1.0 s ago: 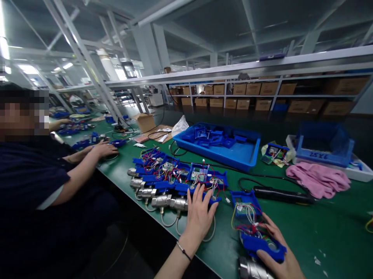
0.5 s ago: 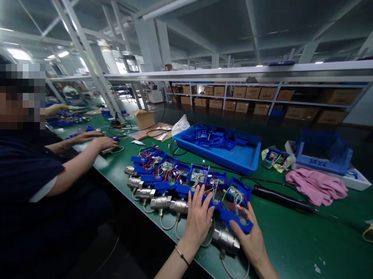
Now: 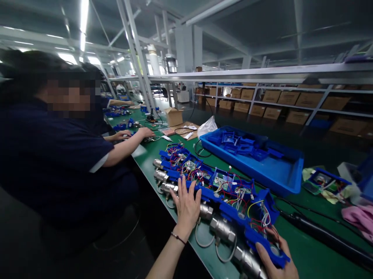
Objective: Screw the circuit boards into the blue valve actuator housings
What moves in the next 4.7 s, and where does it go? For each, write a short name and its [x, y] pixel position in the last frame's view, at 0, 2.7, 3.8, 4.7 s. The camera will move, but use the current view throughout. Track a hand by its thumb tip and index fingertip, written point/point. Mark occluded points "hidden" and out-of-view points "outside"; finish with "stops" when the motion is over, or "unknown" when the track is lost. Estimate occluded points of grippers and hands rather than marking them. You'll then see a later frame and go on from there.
steel valve with blue actuator housing: [262, 242] [231, 204] stops
green circuit board with display: hidden outside [267, 242] [299, 265]
left hand: [198, 191]/[195, 181] outside/[296, 276] [286, 264]/[279, 271] [302, 258]/[296, 254]

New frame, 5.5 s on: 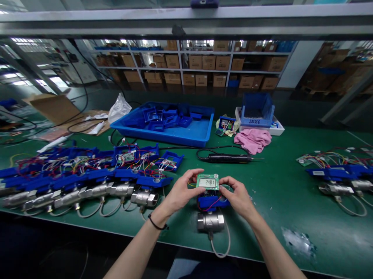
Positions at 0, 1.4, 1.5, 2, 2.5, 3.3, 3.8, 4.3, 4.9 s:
steel valve with blue actuator housing: [211, 206] [212, 204] [212, 204] [212, 204] [212, 204] [210, 188] hidden hidden [212, 203]
green circuit board with display: [208, 182] [212, 171] [211, 171] [211, 172] [210, 168] [211, 171] hidden hidden [215, 172]
blue plastic display frame: hidden hidden hidden hidden hidden hidden [153, 114] [167, 113] [190, 167]
left hand: [205, 189]/[204, 171] [206, 166]/[206, 172] [207, 168]/[207, 170] [206, 166]/[207, 172] [204, 161]/[205, 177] [192, 142]/[189, 144] [167, 127]/[164, 125] [173, 123]/[172, 121] [191, 179]/[198, 177]
right hand: [218, 187]/[217, 185] [217, 177]/[214, 172] [216, 176]/[212, 170] [221, 172]/[213, 171] [223, 174]/[217, 164] [219, 181]/[218, 168] unknown

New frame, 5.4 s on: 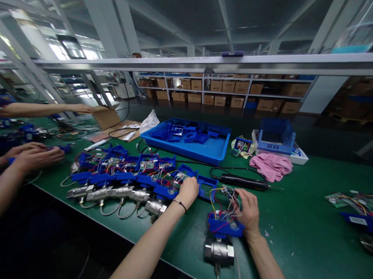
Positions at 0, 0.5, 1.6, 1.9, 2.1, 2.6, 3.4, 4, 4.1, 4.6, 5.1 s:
green circuit board with display: [229, 192] [230, 192] [229, 191] [228, 191] [226, 191] [221, 194] [217, 197] stops
blue plastic display frame: [206, 187] [211, 184] [217, 187] [212, 186] [216, 185] [219, 188] stops
left hand: [197, 184]/[195, 185] [203, 185]/[200, 182] [208, 182]/[208, 182] [208, 190]/[206, 188] [212, 192]/[209, 190] [219, 203]/[215, 191] [218, 196]/[217, 193] [217, 195]/[216, 192] [217, 195]/[216, 192] stops
right hand: [234, 200]/[236, 190] [234, 201]/[236, 190] [234, 201]/[236, 189] [232, 201]/[236, 190] [232, 202]/[235, 190] [229, 200]/[229, 188] [226, 202]/[222, 189] [226, 204]/[221, 189] [227, 204]/[220, 189] [224, 197]/[220, 190] [222, 196]/[219, 191]

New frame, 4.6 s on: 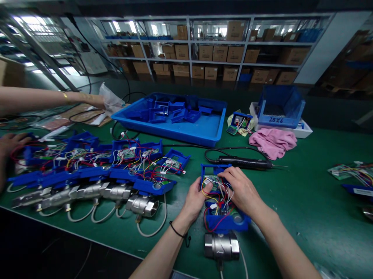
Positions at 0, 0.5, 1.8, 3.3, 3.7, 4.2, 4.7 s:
green circuit board with display: [212, 184] [211, 183] [211, 182] [214, 182] [218, 189] hidden hidden
blue plastic display frame: [216, 174] [215, 174] [213, 175] [215, 175] [218, 179] [219, 187] [217, 187]
black electric screwdriver: [245, 163] [245, 163] [245, 161] [348, 181] outside [316, 143] [298, 140]
left hand: [213, 182]/[212, 178] [212, 181]/[211, 178] [210, 182]/[209, 179] [214, 181]/[210, 179] [212, 187]/[211, 181] [205, 196]/[214, 179] [204, 196]/[213, 177]
right hand: [223, 184]/[218, 176] [221, 183]/[217, 177] [244, 163]/[232, 155] [315, 175]/[325, 166] outside [306, 128]/[315, 120] [278, 131]/[290, 123]

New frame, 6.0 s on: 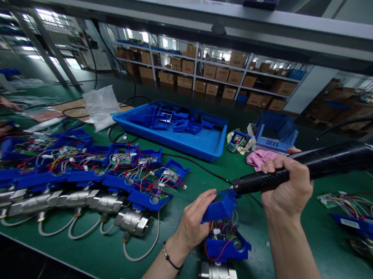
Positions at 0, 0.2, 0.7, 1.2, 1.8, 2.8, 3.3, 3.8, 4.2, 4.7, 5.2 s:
steel valve with blue actuator housing: [225, 248] [225, 249] [224, 249] [226, 248] [225, 247] [225, 252] [225, 251] [229, 250] [234, 249] [244, 252] [244, 252]
green circuit board with display: hidden hidden [216, 199] [213, 202] [212, 204] [211, 207] [213, 207] [215, 204] stops
blue plastic display frame: [220, 207] [220, 207] [216, 193] [212, 193] [213, 192] [209, 193] [210, 193] [215, 195] stops
black electric screwdriver: [303, 168] [303, 168] [313, 179] [301, 191] [285, 191] [271, 199] [265, 202] outside outside outside outside
left hand: [206, 213]/[218, 197] [207, 213]/[218, 198] [211, 200]/[212, 200] [213, 200]/[212, 200] [213, 200]/[212, 201] [212, 199]/[212, 203] [213, 202]/[212, 202] [213, 201]/[209, 200] [211, 202]/[199, 179] [202, 207]/[203, 187] [239, 228]/[242, 218]
right hand: [285, 158]/[293, 152] [283, 158]/[292, 152] [321, 169]/[332, 157] [265, 180]/[277, 173] [247, 183]/[258, 174] unknown

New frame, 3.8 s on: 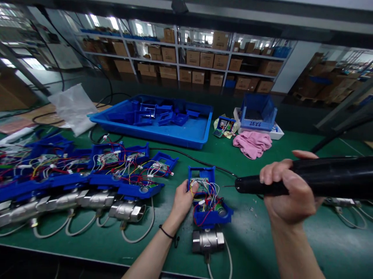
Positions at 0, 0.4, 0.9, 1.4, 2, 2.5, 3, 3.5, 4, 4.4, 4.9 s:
steel valve with blue actuator housing: [211, 218] [213, 216] [220, 216] [220, 216] [220, 216] [213, 215] [210, 217] stops
black electric screwdriver: [309, 179] [346, 187] [329, 187] [348, 192] [334, 196] [319, 183] [279, 151] [265, 145] [249, 145] [229, 141] [235, 142]
left hand: [199, 183]/[197, 183] [198, 184]/[185, 166] [189, 189]/[189, 172] [220, 200]/[223, 192] [229, 207]/[230, 208] [205, 185]/[207, 176] [202, 195]/[208, 179] [202, 192]/[206, 188] stops
right hand: [283, 171]/[295, 153] [306, 178]/[318, 165] [295, 183]/[304, 173] [319, 184]/[327, 174] [332, 191]/[338, 175] [309, 178]/[319, 161] [261, 148]/[269, 137] [242, 147]/[248, 137] [224, 151]/[230, 141] [208, 152]/[214, 144] [216, 147]/[220, 137]

